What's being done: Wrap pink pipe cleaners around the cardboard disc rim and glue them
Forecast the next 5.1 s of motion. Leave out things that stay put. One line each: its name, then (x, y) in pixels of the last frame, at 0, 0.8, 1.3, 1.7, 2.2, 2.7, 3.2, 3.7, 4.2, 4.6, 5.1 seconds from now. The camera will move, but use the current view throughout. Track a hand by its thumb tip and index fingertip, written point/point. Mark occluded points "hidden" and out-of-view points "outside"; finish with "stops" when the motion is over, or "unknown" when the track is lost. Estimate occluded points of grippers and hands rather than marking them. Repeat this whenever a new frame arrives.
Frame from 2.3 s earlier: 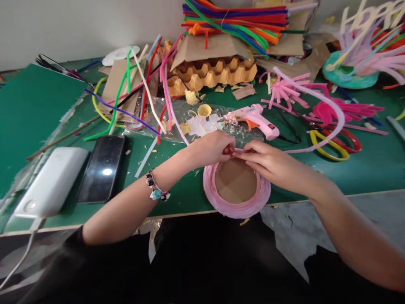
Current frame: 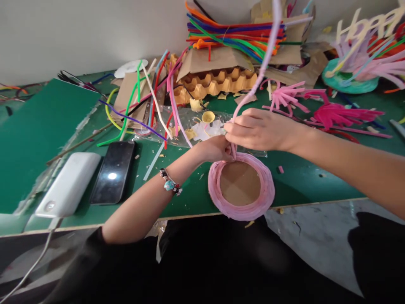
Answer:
cardboard disc with pink rim: (240, 184) (240, 184) (241, 184) (239, 183) (225, 174) stops
long light pink pipe cleaner: (265, 66) (230, 93) (225, 95) (223, 94) (207, 92) (204, 92) stops
pink hot glue gun: (254, 123) (254, 123) (254, 123) (254, 121) (253, 120) (272, 105) (249, 127) (248, 126) (251, 124) (254, 124) (258, 124)
left hand: (228, 160)/(228, 158) (230, 160)/(231, 145) (230, 160)/(232, 157) (227, 158)/(227, 156) (211, 153)/(210, 149) stops
right hand: (235, 134)/(222, 143) (230, 128)/(227, 133) (272, 101)/(261, 108) (252, 135)/(260, 125) (264, 130)/(259, 127) (258, 128)/(274, 111) (250, 144)/(255, 128) (252, 141)/(257, 126) (259, 139)/(260, 126) (261, 139)/(262, 125) (268, 137)/(271, 126)

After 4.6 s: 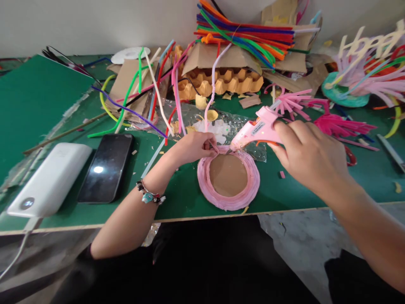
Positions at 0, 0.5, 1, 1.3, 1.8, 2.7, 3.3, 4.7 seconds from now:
pink hot glue gun: (262, 127) (267, 128) (268, 128) (269, 129) (271, 129) (272, 131) (273, 132) (275, 138)
right hand: (270, 143)/(271, 130) (278, 142)/(280, 131) (282, 141)/(283, 131) (284, 139)/(286, 131) (280, 145)/(288, 132) (283, 146)/(291, 135) (290, 146)/(294, 140) (296, 151)/(299, 146)

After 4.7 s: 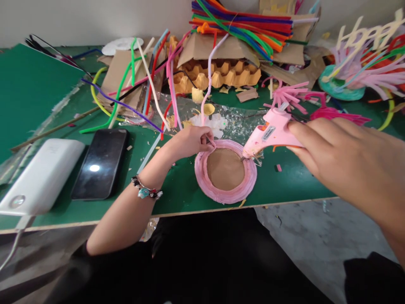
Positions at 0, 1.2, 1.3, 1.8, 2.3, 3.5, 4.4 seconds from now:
long light pink pipe cleaner: (209, 84) (217, 79) (219, 78) (229, 79) (251, 78) (316, 113) (326, 127)
pink hot glue gun: (272, 130) (277, 106) (264, 110) (259, 117) stops
left hand: (210, 150)/(211, 145) (206, 143)/(207, 146) (205, 139)/(206, 142) (193, 154)/(208, 144) (179, 148)/(189, 153) (188, 177)/(198, 166) (195, 178)/(201, 170)
right hand: (293, 142)/(297, 138) (272, 125)/(280, 108) (266, 124)/(268, 113) (280, 107)/(266, 94) (209, 131)/(209, 137) (240, 148)/(233, 148) (253, 143)/(237, 144)

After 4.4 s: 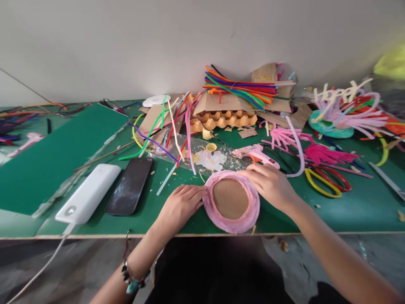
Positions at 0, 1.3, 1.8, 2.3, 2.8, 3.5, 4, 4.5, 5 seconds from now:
cardboard disc with pink rim: (231, 200) (230, 188) (231, 186) (231, 188) stops
long light pink pipe cleaner: (302, 165) (287, 158) (282, 158) (285, 158) (290, 158) (290, 158) (287, 156) (289, 158) (292, 161)
left hand: (203, 201)/(208, 194) (215, 174)/(217, 168) (214, 174)/(217, 167) (216, 175)/(217, 167) (215, 174)/(218, 167) (216, 173)/(216, 168) (215, 174)/(217, 168) (217, 169)/(217, 167) (230, 169)/(230, 171)
right hand: (250, 174)/(238, 174) (239, 170)/(232, 172) (239, 169)/(232, 173) (239, 170)/(229, 172) (240, 171)/(231, 172) (240, 172)/(229, 171) (240, 172)/(228, 172) stops

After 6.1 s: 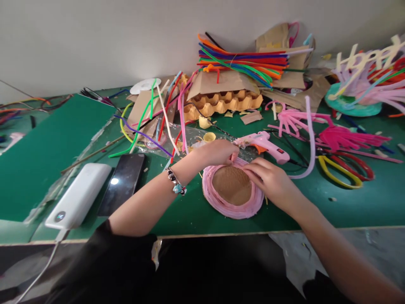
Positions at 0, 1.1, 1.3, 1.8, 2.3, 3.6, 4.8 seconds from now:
cardboard disc with pink rim: (233, 187) (234, 182) (232, 179) (232, 181) (232, 181) (239, 179) (243, 183)
long light pink pipe cleaner: (313, 158) (330, 157) (326, 170) (326, 175) (307, 158) stops
pink hot glue gun: (262, 142) (262, 142) (262, 142) (262, 142) (262, 142) (275, 120) (257, 131)
left hand: (228, 162)/(230, 163) (245, 215)/(236, 229) (275, 237)/(251, 232) (262, 242)/(253, 224) (255, 242)/(241, 241) (207, 163)/(209, 162) (210, 167)/(215, 160)
right hand: (245, 171)/(239, 172) (253, 175)/(243, 171) (257, 173)/(248, 171) (273, 176)/(263, 172) (241, 232)/(254, 248) (282, 132)/(277, 128) (256, 203)/(264, 164)

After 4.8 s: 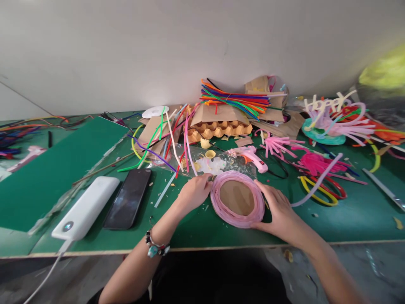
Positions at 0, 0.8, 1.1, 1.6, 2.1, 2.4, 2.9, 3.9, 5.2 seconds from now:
cardboard disc with pink rim: (237, 198) (219, 198) (219, 196) (219, 195) (219, 195) (219, 196) (218, 196) (217, 194) (217, 188)
left hand: (209, 182)/(213, 177) (190, 193)/(194, 187) (210, 223)/(212, 213) (215, 223)/(215, 215) (217, 219)/(213, 222) (216, 221)/(214, 223) (218, 222)/(219, 216) (247, 241)/(249, 252) (233, 210)/(236, 208)
right hand: (249, 217)/(254, 182) (230, 223)/(227, 214) (226, 222)/(223, 216) (226, 222)/(220, 216) (225, 222)/(220, 216) (232, 219)/(227, 212) (237, 215)/(233, 213) (246, 201)/(238, 203) (245, 186)/(231, 189)

